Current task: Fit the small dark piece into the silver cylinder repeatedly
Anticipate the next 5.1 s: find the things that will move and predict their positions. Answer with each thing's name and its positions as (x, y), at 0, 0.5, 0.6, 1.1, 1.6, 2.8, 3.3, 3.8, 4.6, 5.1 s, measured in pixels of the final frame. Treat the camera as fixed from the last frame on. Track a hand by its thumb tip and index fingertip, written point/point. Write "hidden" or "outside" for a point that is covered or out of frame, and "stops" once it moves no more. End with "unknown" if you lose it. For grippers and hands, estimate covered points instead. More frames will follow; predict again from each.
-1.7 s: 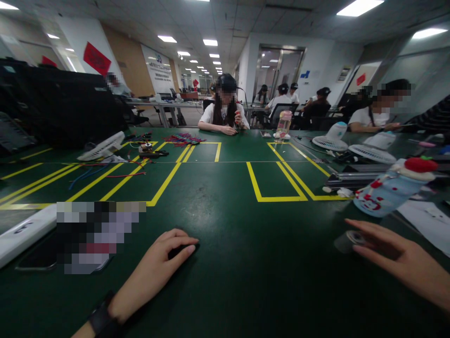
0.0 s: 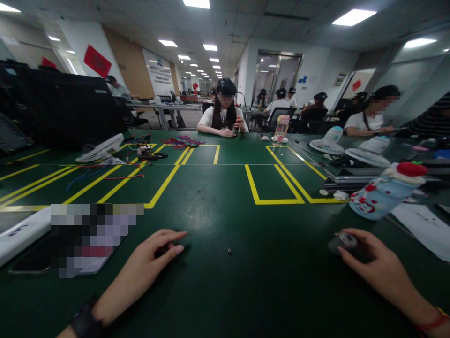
silver cylinder: (342, 243) (343, 243) (343, 243) (343, 243) (343, 243) (232, 243) (239, 244) (283, 239) (339, 242) (339, 242)
small dark piece: (229, 251) hidden hidden hidden hidden hidden (228, 234) (229, 250) stops
left hand: (183, 245)/(190, 234) (187, 249)/(193, 239) (187, 250)/(194, 240) (188, 250)/(196, 241) (188, 250)/(195, 241) (194, 249)/(201, 242) (226, 236)/(232, 237) (202, 242)/(209, 232) (182, 247)/(189, 240) (184, 249)/(190, 242)
right hand: (340, 251)/(343, 230) (232, 256)/(230, 247) (244, 246)/(242, 243) (362, 241)/(363, 238) (351, 240)/(350, 234) (233, 256)/(225, 229) (240, 257)/(236, 234) (286, 250)/(283, 225) (248, 246)/(244, 245) (348, 236)/(345, 230)

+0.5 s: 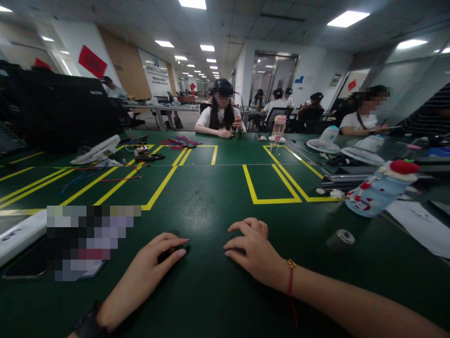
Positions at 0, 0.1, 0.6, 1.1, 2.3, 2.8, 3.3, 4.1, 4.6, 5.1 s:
silver cylinder: (340, 240) (340, 240) (340, 240) (340, 240) (230, 243) (237, 243) (280, 237) (335, 239) stops
small dark piece: hidden hidden hidden hidden hidden (226, 233) (227, 249) stops
left hand: (185, 250)/(191, 239) (185, 250)/(192, 240) (187, 250)/(194, 241) (186, 250)/(193, 242) (192, 249)/(199, 242) (224, 235)/(230, 236) (200, 241)/(208, 232) (180, 247)/(187, 240) stops
right hand: (231, 256)/(228, 247) (242, 245)/(240, 242) (358, 237)/(359, 235) (347, 237)/(346, 231) (231, 255)/(223, 229) (238, 257)/(234, 234) (284, 249)/(280, 224) (246, 245)/(242, 244) (345, 233)/(341, 227) (341, 245)/(337, 222)

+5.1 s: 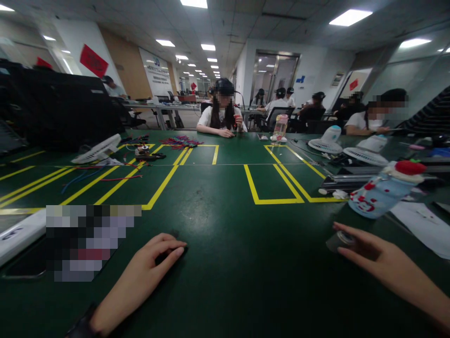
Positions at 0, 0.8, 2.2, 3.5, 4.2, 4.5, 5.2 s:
silver cylinder: (340, 241) (234, 244) (344, 243) (339, 242) (238, 243) (241, 245) (327, 242)
left hand: (183, 251)/(190, 244) (234, 237)/(239, 239) (180, 244)/(185, 241) (183, 249)/(191, 244) (240, 242)/(247, 242) (229, 246)/(236, 246) (187, 248)/(194, 240)
right hand: (345, 247)/(340, 223) (234, 260)/(235, 232) (238, 261)/(232, 245) (345, 247)/(337, 225) (241, 261)/(238, 232) (244, 262)/(238, 232) (323, 252)/(329, 221)

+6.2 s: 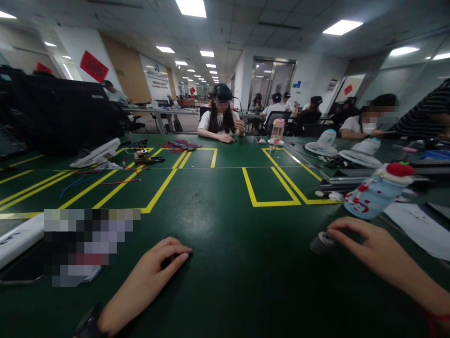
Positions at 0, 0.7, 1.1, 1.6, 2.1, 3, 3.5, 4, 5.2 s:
silver cylinder: (322, 242) (276, 242) (235, 246) (239, 247) (240, 248) (323, 242) (323, 242) (323, 242) (234, 249)
left hand: (188, 255)/(195, 251) (187, 256)/(196, 251) (220, 246)/(227, 237) (238, 242)/(242, 243) (229, 255)/(234, 251) (189, 250)/(194, 247) (191, 251)/(195, 250) (190, 252)/(195, 251) (226, 245)/(233, 238)
right hand: (332, 235)/(327, 229) (283, 251)/(273, 224) (238, 262)/(237, 226) (240, 262)/(237, 235) (243, 260)/(238, 236) (230, 262)/(226, 252) (332, 234)/(330, 230) (333, 239)/(329, 230) (234, 267)/(235, 230)

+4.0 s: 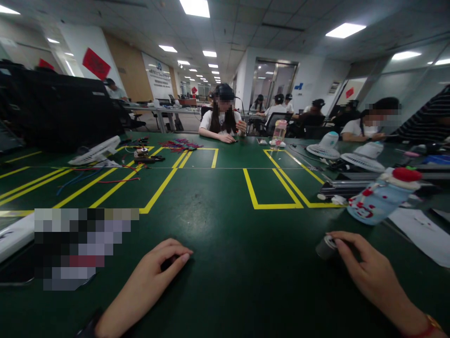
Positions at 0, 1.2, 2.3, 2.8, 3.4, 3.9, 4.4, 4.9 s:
silver cylinder: (326, 247) (235, 254) (263, 242) (355, 249) (355, 249) (355, 249) (355, 249) (303, 242)
small dark piece: hidden (234, 250) (224, 262) (224, 262) hidden hidden hidden hidden
left hand: (190, 256)/(194, 255) (228, 250)/(234, 243) (211, 253)/(218, 241) (189, 252)/(195, 245) (189, 254)/(195, 249) (189, 255)/(197, 248) (191, 255)/(198, 249) (192, 256)/(200, 251)
right hand: (339, 246)/(333, 236) (235, 273)/(236, 234) (261, 254)/(259, 228) (334, 256)/(345, 225) (279, 239)/(274, 233) (360, 237)/(360, 237) (365, 244)/(361, 238) (310, 251)/(300, 225)

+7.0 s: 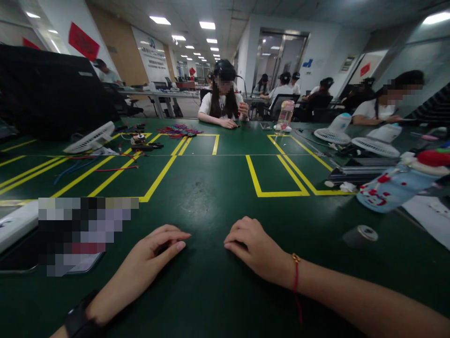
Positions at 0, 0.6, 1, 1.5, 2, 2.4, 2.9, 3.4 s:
silver cylinder: (360, 236) (360, 236) (360, 236) (356, 236) (237, 240) (238, 239) (276, 231) (357, 237)
small dark piece: hidden hidden hidden hidden hidden (235, 230) (227, 246) (227, 246)
left hand: (185, 244)/(191, 237) (184, 239)/(189, 237) (185, 239)/(189, 237) (186, 239)/(191, 237) (198, 243)/(205, 237) (234, 231)/(239, 233) (210, 238)/(217, 227) (182, 241)/(188, 233)
right hand: (231, 247)/(228, 244) (370, 228)/(368, 227) unknown

